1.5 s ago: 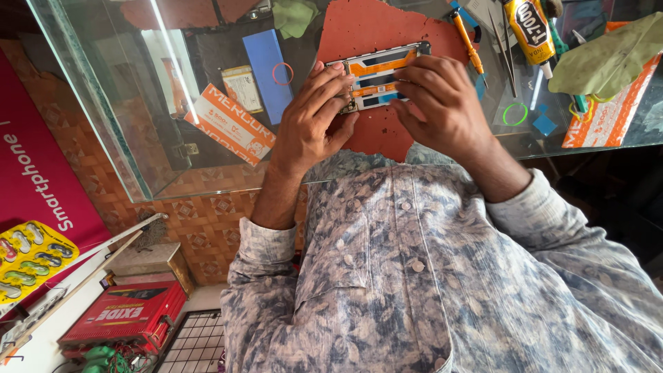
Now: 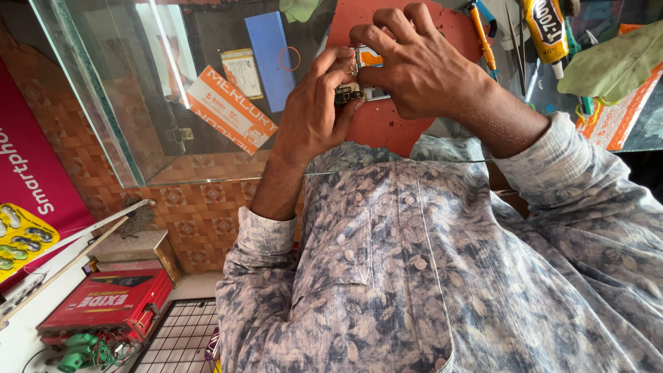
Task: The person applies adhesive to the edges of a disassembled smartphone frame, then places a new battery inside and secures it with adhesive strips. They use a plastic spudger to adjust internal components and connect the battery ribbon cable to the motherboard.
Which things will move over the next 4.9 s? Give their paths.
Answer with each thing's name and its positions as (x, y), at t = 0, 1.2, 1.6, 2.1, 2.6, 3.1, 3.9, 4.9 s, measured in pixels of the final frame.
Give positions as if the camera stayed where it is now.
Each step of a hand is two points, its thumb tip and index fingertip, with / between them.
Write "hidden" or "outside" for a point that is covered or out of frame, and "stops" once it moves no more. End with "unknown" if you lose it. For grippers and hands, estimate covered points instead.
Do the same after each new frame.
disassembled smartphone frame: (375, 70) (379, 71) (376, 70) (383, 70) stops
left hand: (363, 97)/(347, 68) (362, 98)/(354, 79) (363, 99)/(355, 79) (361, 100)/(354, 83) (361, 99)/(354, 84) (363, 100)/(356, 84) (370, 112)/(375, 80) (358, 101)/(355, 84)
right hand: (387, 81)/(365, 75) (376, 84)/(369, 73) (380, 86)/(378, 75) (399, 92)/(398, 83) (519, 16)/outside (399, 96)/(401, 73) (398, 85)/(393, 63) (380, 97)/(372, 89)

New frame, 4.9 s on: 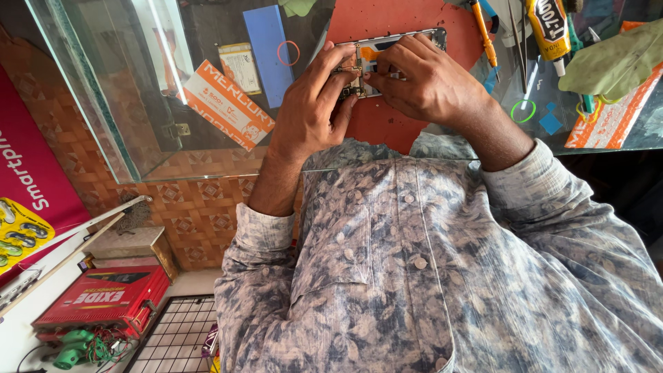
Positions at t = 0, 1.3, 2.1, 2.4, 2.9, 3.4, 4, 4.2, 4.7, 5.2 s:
right hand: (378, 92)/(370, 83) (375, 95)/(366, 84) (443, 89)/(436, 65) (424, 94)/(419, 63) (404, 99)/(395, 69) (387, 104)/(378, 76) (383, 106)/(370, 82) (381, 104)/(366, 82) (375, 95)/(373, 83) (379, 96)/(381, 85)

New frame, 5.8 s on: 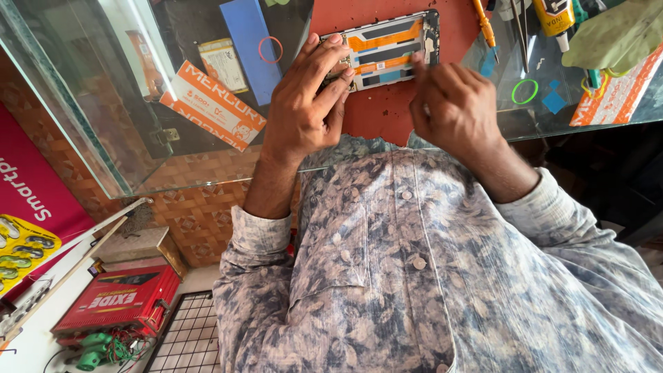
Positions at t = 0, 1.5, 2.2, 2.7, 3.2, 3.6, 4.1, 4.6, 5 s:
right hand: (426, 83)/(416, 55) (394, 90)/(383, 71) (404, 84)/(384, 69) (431, 82)/(415, 64) (403, 91)/(388, 70) (419, 91)/(405, 76) (414, 91)/(400, 77) (365, 84)/(369, 78) (364, 85)/(368, 76)

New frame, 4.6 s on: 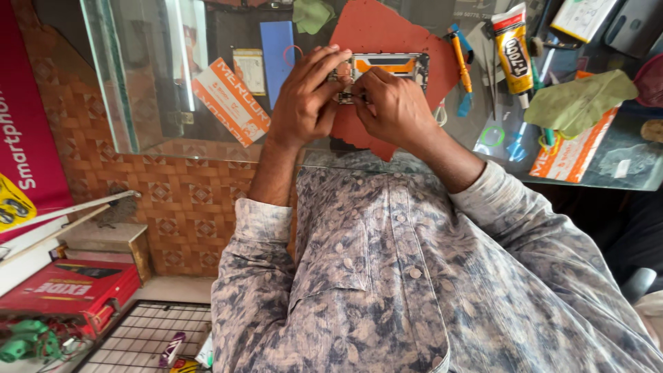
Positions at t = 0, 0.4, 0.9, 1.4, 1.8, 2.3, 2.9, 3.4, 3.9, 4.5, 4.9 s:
disassembled smartphone frame: (377, 76) (374, 70) (370, 78) (369, 77) (370, 75) (361, 83) (362, 83) (361, 85) (365, 82) stops
left hand: (334, 96)/(346, 82) (329, 95)/(342, 82) (337, 91)/(337, 86) (337, 88)/(339, 79) (347, 102)/(338, 83) (352, 107)/(340, 84) stops
right hand: (356, 98)/(361, 93) (356, 101)/(361, 93) (376, 109)/(374, 95) (356, 117)/(349, 100) (369, 109)/(366, 100) (362, 78)/(349, 73) (367, 82)/(359, 69) (361, 87)/(351, 75) (378, 86)/(370, 74) (497, 71)/(496, 70) (385, 91)/(381, 79)

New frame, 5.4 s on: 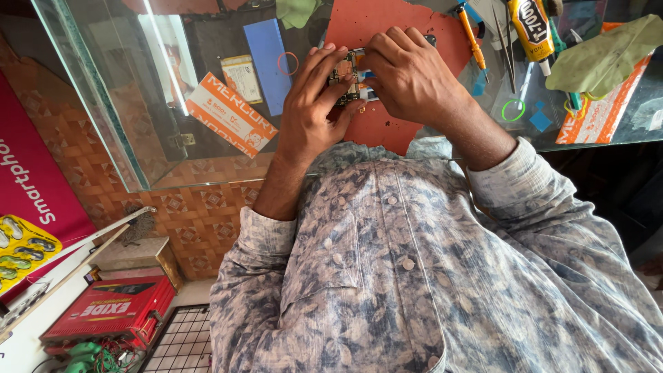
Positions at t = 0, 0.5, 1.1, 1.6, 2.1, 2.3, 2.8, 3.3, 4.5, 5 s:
disassembled smartphone frame: (373, 75) (376, 74) (385, 69) (385, 69) (372, 77) (371, 74) (379, 74) stops
blue adhesive backing strip: hidden hidden (434, 77) (407, 104) (376, 84) (374, 83) hidden hidden hidden hidden
right hand: (368, 82)/(368, 68) (376, 75)/(371, 67) (467, 92)/(466, 88) (414, 140)/(413, 138) (381, 62)/(387, 65) (376, 59)/(381, 60) (344, 85)/(353, 90) (352, 75)/(358, 83) unknown

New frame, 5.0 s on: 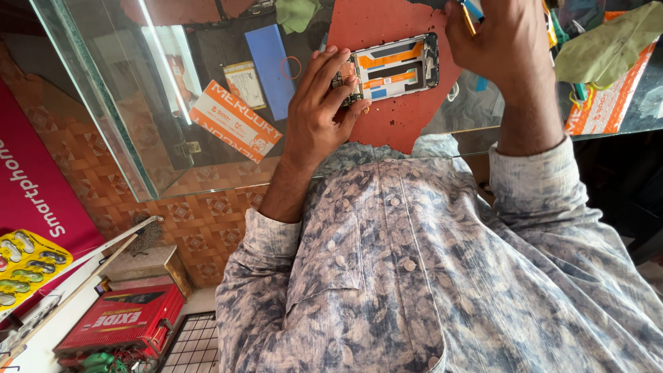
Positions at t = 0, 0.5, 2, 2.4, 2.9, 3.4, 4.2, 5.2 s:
right hand: (460, 10)/(460, 6) (403, 71)/(413, 67) (388, 55)/(387, 51) (387, 62)/(385, 54) (384, 60)/(393, 48) (389, 70)/(372, 56) (383, 49)/(381, 45) (382, 44)/(391, 43)

